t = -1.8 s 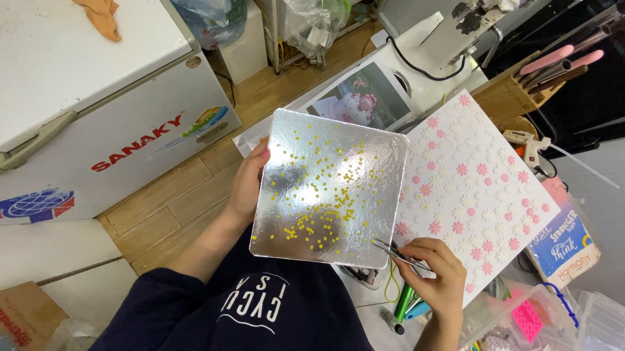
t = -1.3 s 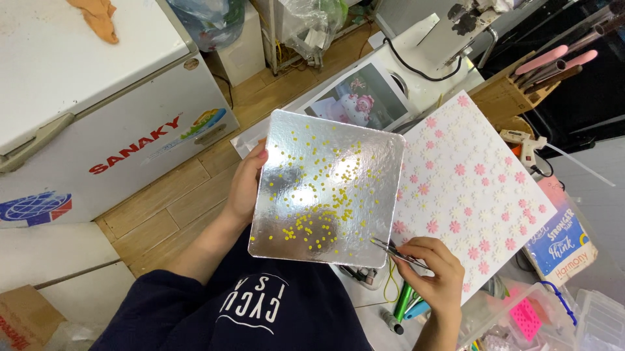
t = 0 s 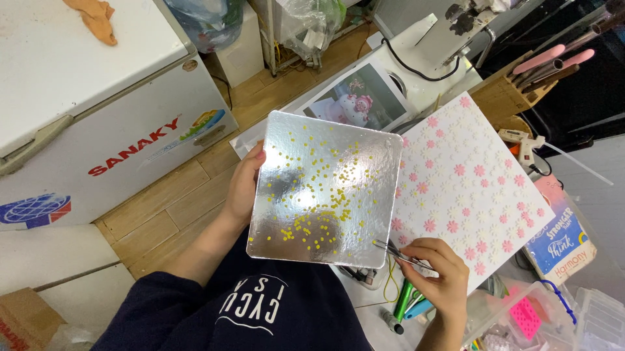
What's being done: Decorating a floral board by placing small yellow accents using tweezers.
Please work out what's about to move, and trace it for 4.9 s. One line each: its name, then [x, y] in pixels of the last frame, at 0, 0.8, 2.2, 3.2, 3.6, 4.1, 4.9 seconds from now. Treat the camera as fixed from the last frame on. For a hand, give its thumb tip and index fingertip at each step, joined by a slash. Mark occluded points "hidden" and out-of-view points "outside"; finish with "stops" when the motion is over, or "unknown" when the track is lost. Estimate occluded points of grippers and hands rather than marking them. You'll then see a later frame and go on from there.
square silver cake board: [325, 190] [319, 189] [317, 187] [316, 187] [339, 197] [342, 200] [343, 202]
metal tweezers: [403, 257] [449, 188] [423, 196] [492, 213] [421, 239] [415, 232] [412, 225]
left hand: [260, 156]/[282, 140] [256, 157]/[276, 142] [252, 156]/[274, 142] [251, 156]/[272, 141] [278, 156]/[300, 146] [281, 159]/[303, 147] [282, 160]/[305, 150]
right hand: [403, 260]/[408, 250] [447, 192]/[451, 181] [421, 199]/[428, 192] [478, 213]/[495, 210] [421, 245]/[432, 234] [416, 238]/[424, 228] [412, 231]/[420, 219]

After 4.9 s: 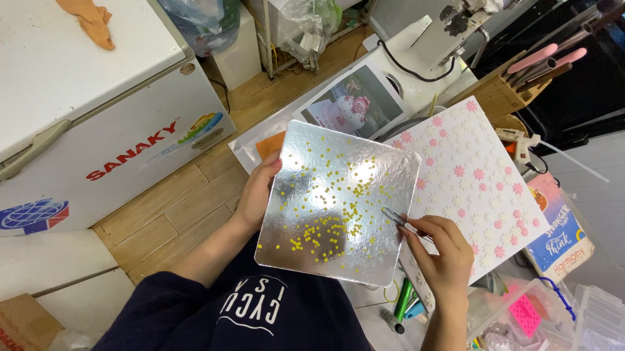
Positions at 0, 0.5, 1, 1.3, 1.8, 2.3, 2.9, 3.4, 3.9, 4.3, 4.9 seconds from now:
square silver cake board: [338, 203] [335, 202] [318, 189] [318, 191] [318, 192] [318, 192] [335, 198] [342, 205] [328, 195] [322, 193] [320, 194]
metal tweezers: [406, 224] [412, 226] [461, 222] [454, 216] [464, 214] [436, 210] [413, 247] [399, 241] [485, 251] [458, 237] [447, 228]
left hand: [277, 162]/[300, 151] [275, 162]/[298, 151] [255, 156]/[275, 141] [255, 158]/[275, 145] [256, 159]/[276, 143] [255, 158]/[276, 144] [271, 160]/[293, 151] [281, 164]/[304, 154] [267, 159]/[288, 150] [261, 157]/[280, 143] [258, 158]/[279, 143]
right hand: [407, 230]/[415, 218] [411, 231]/[420, 221] [458, 222]/[466, 216] [449, 218]/[458, 212] [459, 217]/[471, 213] [436, 215]/[448, 210] [411, 255]/[422, 242] [401, 246]/[409, 236] [477, 247]/[491, 242] [455, 238]/[464, 232] [443, 229]/[453, 224]

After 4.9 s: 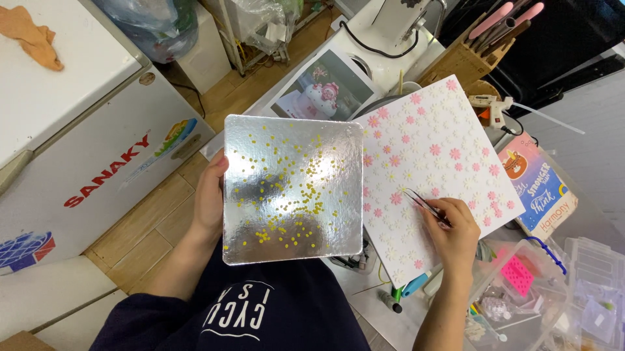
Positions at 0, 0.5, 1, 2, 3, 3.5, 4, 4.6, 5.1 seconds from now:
metal tweezers: [427, 207] [408, 204] [408, 204] [374, 232] [393, 234] [390, 240] [408, 207] stops
left hand: [223, 161]/[244, 143] [222, 161]/[242, 142] [223, 162]/[243, 142] [236, 162]/[258, 148] [232, 162]/[254, 144] [232, 163]/[254, 146] [214, 165]/[234, 145] stops
right hand: [423, 209]/[432, 202] [406, 209]/[415, 200] [404, 208]/[413, 200] [375, 238]/[381, 226] [390, 240]/[400, 227] [383, 242]/[392, 230] [404, 210]/[414, 204] stops

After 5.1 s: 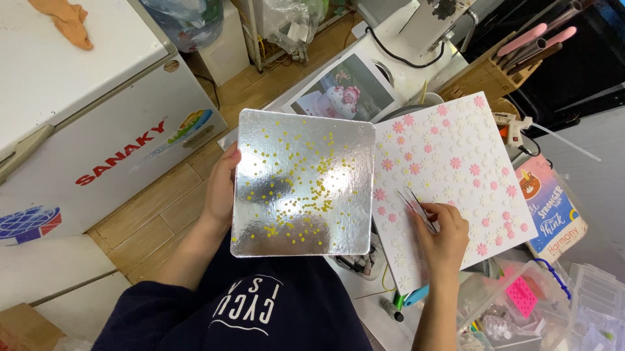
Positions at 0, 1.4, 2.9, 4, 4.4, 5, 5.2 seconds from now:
square silver cake board: [304, 184] [318, 190] [317, 191] [304, 187] stops
metal tweezers: [418, 210] [394, 219] [388, 227] [412, 203] [407, 204] stops
left hand: [235, 155]/[256, 137] [249, 155]/[272, 140] [250, 156]/[274, 140] [236, 156]/[258, 141] stops
right hand: [416, 216]/[424, 207] [398, 227]/[406, 216] [388, 230]/[395, 221] [413, 207]/[418, 202] [405, 208]/[409, 201] stops

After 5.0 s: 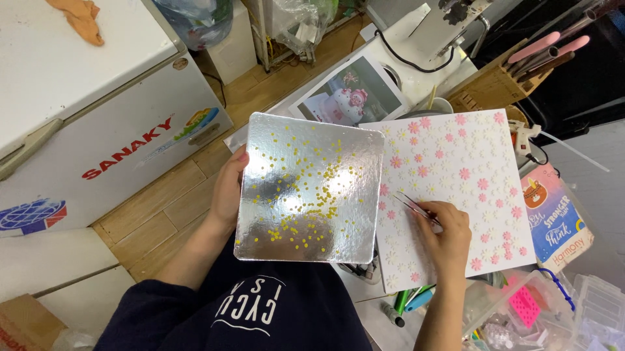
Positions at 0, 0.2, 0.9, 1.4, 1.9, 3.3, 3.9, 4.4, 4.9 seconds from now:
square silver cake board: [310, 188] [309, 188] [308, 187] [307, 187] [307, 186] [312, 125] [318, 120] stops
metal tweezers: [417, 208] [415, 207] [424, 209] [397, 209] [412, 211] [417, 245] [405, 227] [405, 232] [409, 232]
left hand: [243, 157]/[265, 143] [243, 157]/[266, 143] [242, 157]/[263, 142] [240, 158]/[262, 141] [239, 157]/[260, 142] [250, 80]/[272, 80] [264, 66]/[288, 66] [261, 67]/[284, 66] [259, 68]/[282, 65]
right hand: [416, 214]/[423, 205] [415, 214]/[420, 205] [422, 217]/[430, 206] [397, 215]/[405, 206] [410, 215]/[418, 205] [408, 240]/[428, 243] [380, 233]/[420, 212] [383, 235]/[420, 215] [387, 231]/[423, 216]

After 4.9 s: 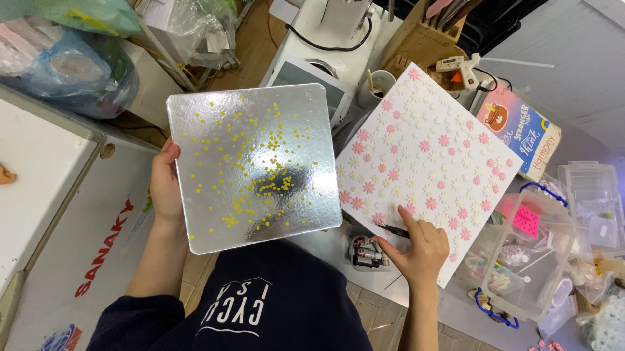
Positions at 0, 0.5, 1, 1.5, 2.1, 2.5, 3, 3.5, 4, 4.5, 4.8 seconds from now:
square silver cake board: [255, 167] [257, 169] [278, 169] [328, 181] [356, 206] [355, 208] [349, 205] [291, 172] [287, 171] stops
metal tweezers: [394, 230] [388, 230] [512, 262] [487, 263] [403, 255] [401, 256] [411, 257] [446, 238] stops
left hand: [172, 148]/[196, 131] [176, 148]/[200, 134] [201, 141]/[225, 131] [258, 141]/[282, 124] [292, 153]/[318, 141] [294, 156]/[322, 146] [290, 156]/[316, 147] [222, 140]/[245, 127] [216, 139]/[240, 123] [212, 141]/[237, 123] [210, 142]/[234, 122]
right hand: [375, 237]/[401, 209] [371, 238]/[393, 209] [489, 266]/[502, 266] [481, 260]/[497, 264] [405, 262]/[418, 254] [403, 261]/[415, 253] [415, 261]/[428, 255] [444, 239]/[452, 238] [442, 240]/[452, 239] stops

